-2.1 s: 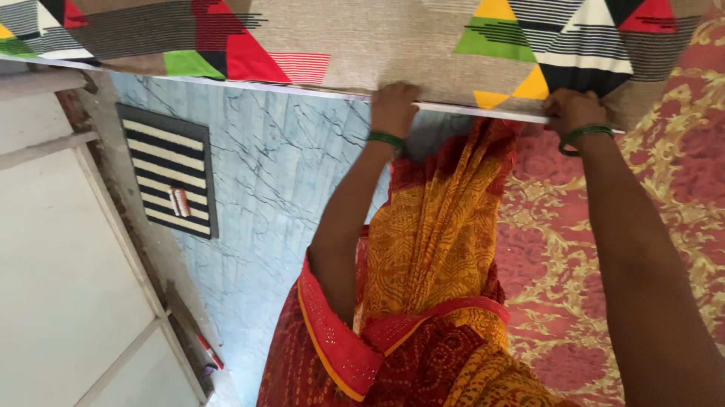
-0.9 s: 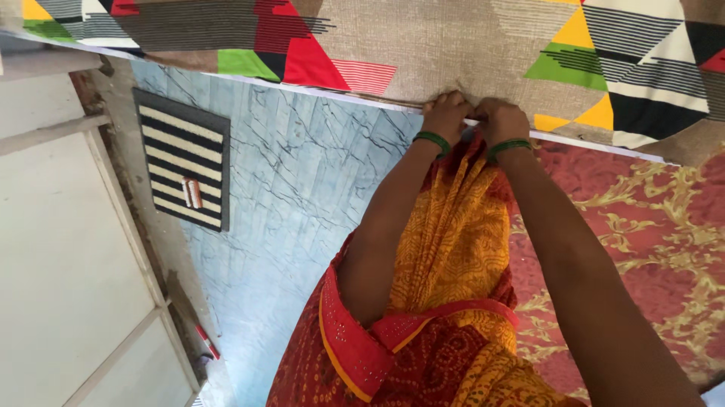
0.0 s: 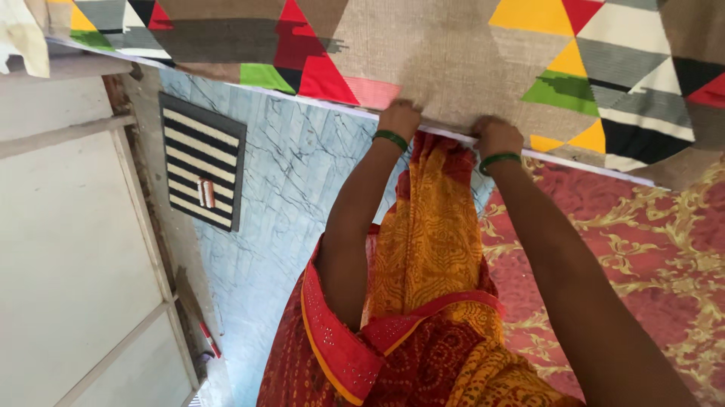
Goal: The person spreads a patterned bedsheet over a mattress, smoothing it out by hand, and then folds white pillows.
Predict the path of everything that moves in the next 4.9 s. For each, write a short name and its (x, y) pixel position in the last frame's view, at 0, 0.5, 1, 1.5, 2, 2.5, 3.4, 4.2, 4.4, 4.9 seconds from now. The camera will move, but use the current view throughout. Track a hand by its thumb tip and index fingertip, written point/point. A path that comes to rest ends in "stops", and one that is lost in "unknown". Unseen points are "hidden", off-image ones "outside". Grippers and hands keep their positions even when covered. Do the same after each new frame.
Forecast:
patterned bedsheet: (397, 59) (413, 48) (405, 45) (368, 61) (358, 58) (358, 49) (342, 31) (325, 19) (324, 15) (335, 4)
left hand: (410, 117)/(415, 113) (408, 118)/(409, 118) (406, 118)/(408, 120) (405, 118)/(410, 119) (410, 121)/(412, 120) (336, 113)/(343, 106) (338, 112)/(344, 104) (291, 115)/(304, 99) (293, 111)/(304, 94) (303, 95)/(311, 88)
right hand: (478, 145)/(477, 133) (483, 138)/(476, 135) (480, 137)/(477, 134) (453, 135)/(449, 125) (420, 126)/(419, 121) (422, 123)/(417, 120) (363, 111)/(365, 107) (363, 107)/(365, 106) (350, 116)/(364, 105) (345, 114)/(360, 104)

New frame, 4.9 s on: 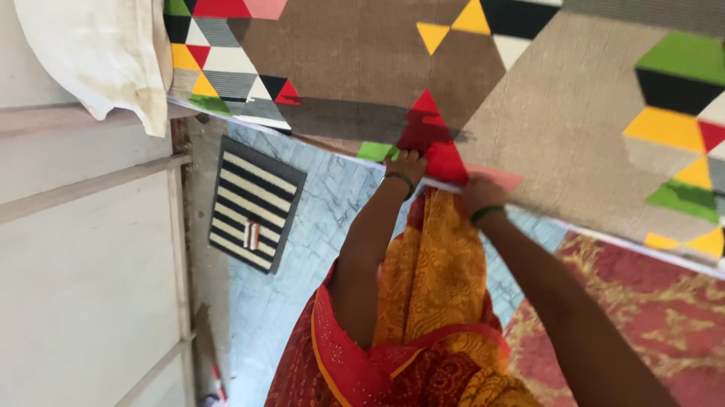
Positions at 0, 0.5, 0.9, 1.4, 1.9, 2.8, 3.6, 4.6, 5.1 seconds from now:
patterned bedsheet: (464, 96) (465, 91) (460, 84) (433, 80) (421, 89) (415, 103) (385, 103) (362, 96) (353, 95)
left hand: (416, 172)/(422, 165) (415, 174)/(421, 167) (417, 177)/(422, 166) (395, 185)/(406, 176) (355, 171)/(366, 157) (350, 172)/(367, 153) (348, 174)/(363, 159) (295, 166)/(309, 138) (300, 165)/(305, 138)
right hand: (460, 195)/(473, 186) (438, 185)/(440, 186) (438, 180)/(442, 180) (444, 178)/(447, 176) (444, 183)/(446, 178) (392, 177)/(390, 165) (392, 170)/(394, 165) (332, 167)/(333, 148) (331, 149)/(334, 144)

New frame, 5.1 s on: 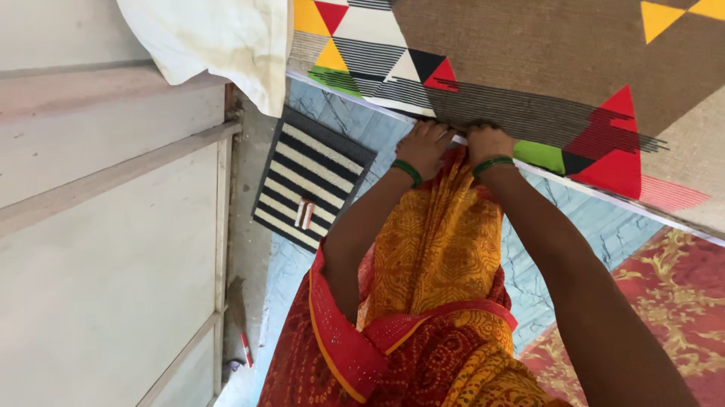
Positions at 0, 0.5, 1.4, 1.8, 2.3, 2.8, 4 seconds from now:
patterned bedsheet: (527, 85) (517, 77) (526, 51) (536, 39) (550, 28) (555, 15) (535, 27)
left hand: (440, 162)/(452, 132) (397, 131)/(394, 106) (385, 125)/(392, 115) (380, 131)/(393, 114) (389, 130)/(395, 118) (389, 124)/(398, 110) (372, 17)/outside
right hand: (477, 146)/(477, 139) (473, 142)/(475, 135) (475, 138)/(474, 134) (473, 137)/(473, 138) (471, 136)/(470, 136) (472, 135)/(474, 133) (412, 131)/(414, 123)

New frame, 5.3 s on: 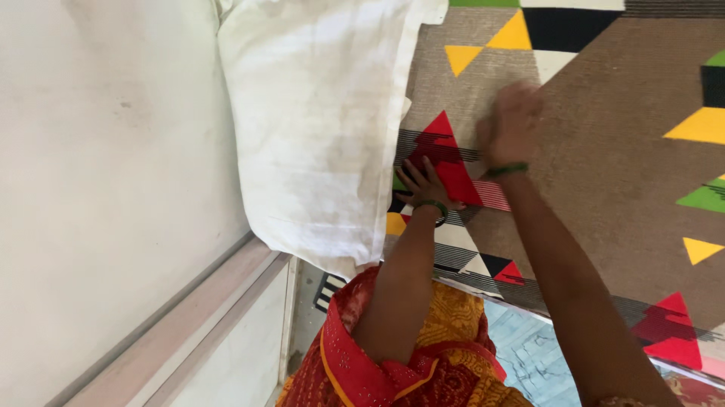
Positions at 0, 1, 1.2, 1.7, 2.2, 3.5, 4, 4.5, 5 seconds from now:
white pillow: hidden outside outside outside outside (592, 28) (592, 28) (533, 196) (539, 213)
left hand: (465, 207)/(422, 155) (408, 26)/outside outside outside (619, 21)/(645, 11) outside (397, 95)/(368, 56) (423, 138)/(411, 104) (432, 141)/(412, 103)
right hand: (483, 118)/(511, 87) (452, 91)/(474, 57) (451, 91)/(473, 58) (452, 92)/(474, 59) (449, 89)/(470, 55) (465, 97)/(478, 78) (417, 206)/(428, 191) (423, 217)/(423, 207) (539, 254)/(552, 263)

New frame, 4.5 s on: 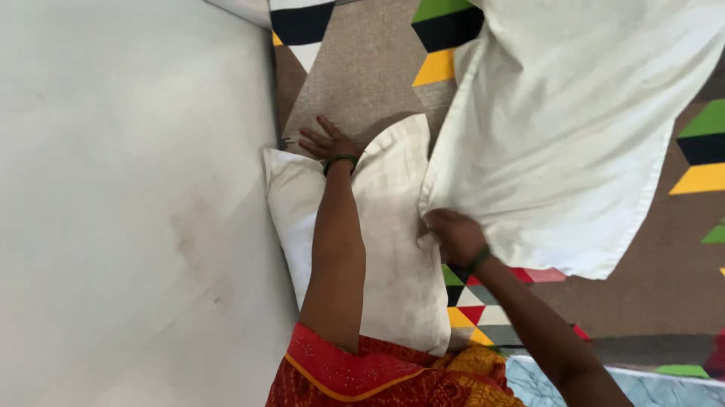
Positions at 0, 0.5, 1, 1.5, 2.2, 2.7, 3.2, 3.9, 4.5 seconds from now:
white pillow: (360, 240) (360, 240) (360, 240) (360, 240) (360, 240) (360, 240) (372, 256) outside (539, 389)
white pillow: (572, 130) (571, 104) (543, 34) outside (423, 13) stops
left hand: (363, 137)/(314, 114) (374, 132)/(314, 112) (374, 131)/(315, 114) (376, 134)/(317, 114) (382, 135)/(317, 114) (382, 132)/(316, 107) (380, 183)/(362, 165) outside outside
right hand: (440, 234)/(430, 222) (616, 157)/(639, 150) (624, 12)/outside outside (425, 215)/(452, 186) (420, 222)/(449, 195) (423, 206)/(441, 177) (503, 372)/(510, 318) (577, 333)/(579, 303)

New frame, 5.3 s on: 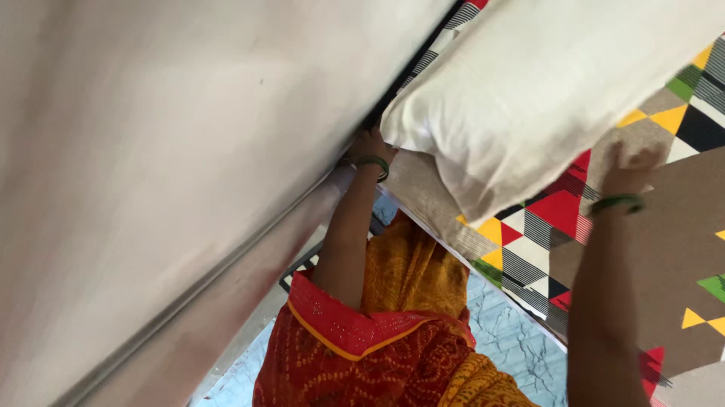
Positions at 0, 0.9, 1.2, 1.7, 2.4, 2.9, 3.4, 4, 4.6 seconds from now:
patterned bedsheet: (555, 226) (652, 243) (663, 243) (701, 236) (701, 236) (701, 236) (701, 236) (701, 236) (610, 197)
white pillow: (544, 85) (629, 77) (614, 79) (589, 80) (598, 83) (609, 104) (581, 111) (499, 109) (499, 109)
left hand: (397, 150)/(373, 128) (416, 136)/(406, 127) (402, 138)/(386, 132) (396, 138)/(378, 130) (463, 91)/(430, 76) (476, 180)/(488, 130) (449, 191)/(472, 140) (397, 137)/(421, 112) (427, 207)/(435, 193)
right hand: (607, 153)/(659, 137) (536, 142)/(533, 132) (508, 172)/(501, 166) (552, 152)/(613, 159) (577, 146)/(604, 135) (511, 177)/(562, 158) (497, 220)/(540, 205) (457, 208)/(493, 180) (476, 237)/(475, 218)

